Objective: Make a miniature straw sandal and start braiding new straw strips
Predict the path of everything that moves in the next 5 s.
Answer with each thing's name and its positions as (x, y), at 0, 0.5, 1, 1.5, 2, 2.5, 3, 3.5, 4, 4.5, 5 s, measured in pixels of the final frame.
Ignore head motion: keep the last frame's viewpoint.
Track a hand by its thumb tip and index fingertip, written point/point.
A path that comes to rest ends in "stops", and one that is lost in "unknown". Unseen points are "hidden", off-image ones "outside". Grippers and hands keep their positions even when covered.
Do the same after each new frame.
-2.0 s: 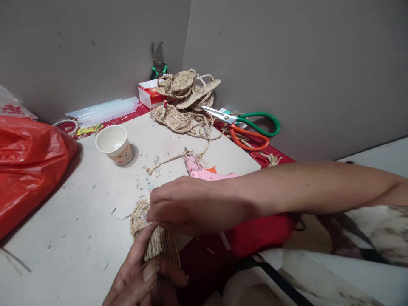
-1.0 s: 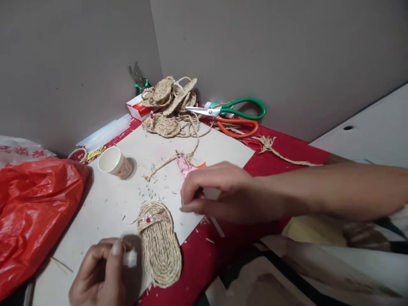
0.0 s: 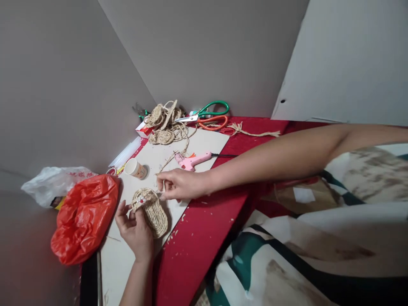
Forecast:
miniature straw sandal with beads: (152, 213) (138, 195) (137, 193) (132, 189) (137, 181) (141, 175) (154, 194) (172, 202) stops
left hand: (138, 207)/(125, 203) (134, 201)/(127, 197) (138, 197)/(137, 192) (144, 195)/(141, 189) (148, 194)/(145, 194) (147, 199)/(140, 193) (127, 207)/(117, 204) (143, 201)/(141, 195) (138, 203)/(136, 195) (133, 211)/(135, 210) (129, 205)/(133, 214)
right hand: (161, 201)/(163, 192) (145, 199)/(137, 178) (145, 192)/(136, 173) (148, 197)/(155, 193) (146, 187)/(150, 186) (146, 181)/(151, 183) (156, 192)/(159, 191) (133, 186)/(146, 201) (136, 196)/(145, 209) (141, 243)/(128, 214) (150, 253)/(132, 235)

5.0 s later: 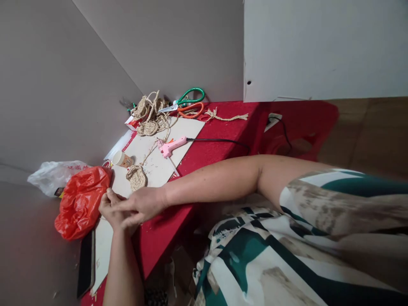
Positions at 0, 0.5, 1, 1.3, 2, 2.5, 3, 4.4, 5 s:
miniature straw sandal with beads: (137, 178) (135, 180) (135, 183) (138, 184) (115, 176) stops
left hand: (113, 190)/(118, 198) (131, 180)/(126, 181) (134, 181)/(130, 181) (135, 180)/(124, 177) (120, 180)/(113, 176) (120, 179)/(113, 173) (121, 179)/(114, 173) (119, 178)/(120, 178) (118, 178)/(121, 174)
right hand: (126, 225)/(113, 213) (134, 171)/(133, 169) (141, 173)/(138, 174) (140, 173)/(135, 168) (128, 173)/(126, 173) (123, 165)/(123, 170) (121, 170)/(124, 173) (127, 168)/(127, 174) (125, 186)/(125, 176)

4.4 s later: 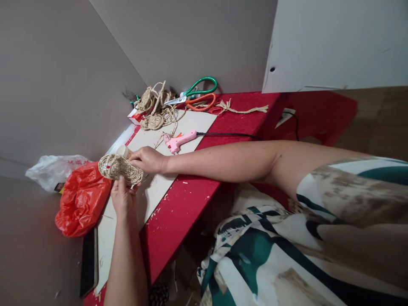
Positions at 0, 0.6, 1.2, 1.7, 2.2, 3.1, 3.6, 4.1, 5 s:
miniature straw sandal with beads: (120, 170) (118, 171) (120, 171) (119, 170) (120, 152) (117, 150) (112, 152) (113, 154) (112, 177)
left hand: (123, 174)/(124, 173) (122, 174)/(124, 170) (130, 171)/(131, 167) (134, 172)/(132, 165) (130, 178)/(122, 172) (108, 180)/(103, 175) unknown
right hand: (131, 163)/(131, 170) (129, 182)/(129, 171) (132, 184)/(130, 168) (133, 183)/(131, 167) (128, 167)/(133, 153) (124, 168)/(130, 153) (121, 171)/(129, 156) (122, 174)/(129, 159) (126, 171)/(124, 170)

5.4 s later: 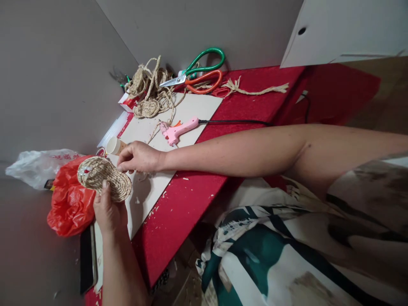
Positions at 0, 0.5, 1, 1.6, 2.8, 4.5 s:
miniature straw sandal with beads: (105, 178) (103, 187) (102, 188) (102, 188) (101, 189) (98, 159)
left hand: (109, 181)/(108, 175) (114, 183)/(110, 179) (114, 185)/(108, 180) (116, 185)/(109, 179) (114, 183)/(108, 183) unknown
right hand: (118, 170)/(119, 172) (115, 179)/(119, 178) (117, 182)/(119, 182) (118, 185)/(124, 184) (121, 186)/(123, 184) (114, 170)/(120, 171)

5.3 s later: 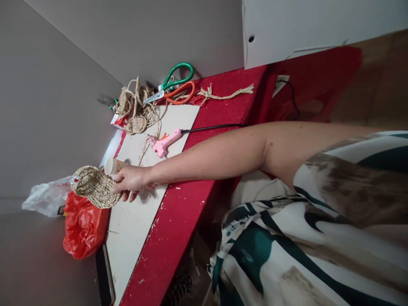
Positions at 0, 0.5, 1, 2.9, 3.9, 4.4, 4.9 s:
miniature straw sandal with beads: (97, 187) (104, 192) (107, 203) (130, 205) (124, 199) stops
short braided straw strip: (143, 153) (143, 153) (143, 153) hidden (123, 203) (134, 230) (125, 241)
right hand: (111, 194)/(117, 194) (117, 197)/(122, 197) (119, 180)/(125, 185) (132, 155)/(132, 157) (110, 193)/(114, 190) (120, 212)/(124, 207) (123, 205)/(122, 205)

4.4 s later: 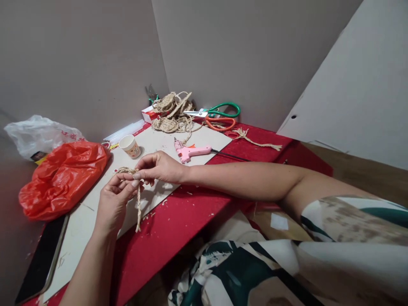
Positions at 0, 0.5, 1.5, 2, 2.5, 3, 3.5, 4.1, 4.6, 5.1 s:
short braided straw strip: (139, 202) (127, 207) (140, 181) (139, 182) (141, 209) (144, 209) (134, 215) (127, 219) (136, 210) (141, 207)
left hand: (139, 182)/(132, 178) (136, 179)/(131, 177) (139, 182)/(134, 177) (137, 185)/(135, 183) (138, 180)/(132, 177) (139, 181)/(132, 176) (138, 180)/(132, 178) (141, 184)/(137, 181) (143, 183)/(140, 179) (138, 181)/(132, 170)
right hand: (132, 178)/(135, 177) (136, 174)/(134, 175) (139, 177)/(142, 176) (137, 180)/(138, 181) (138, 178)/(137, 181) (141, 178)/(141, 182) (140, 182)/(138, 184) (143, 187)/(142, 189) (136, 182)/(143, 178) (139, 174)/(144, 178)

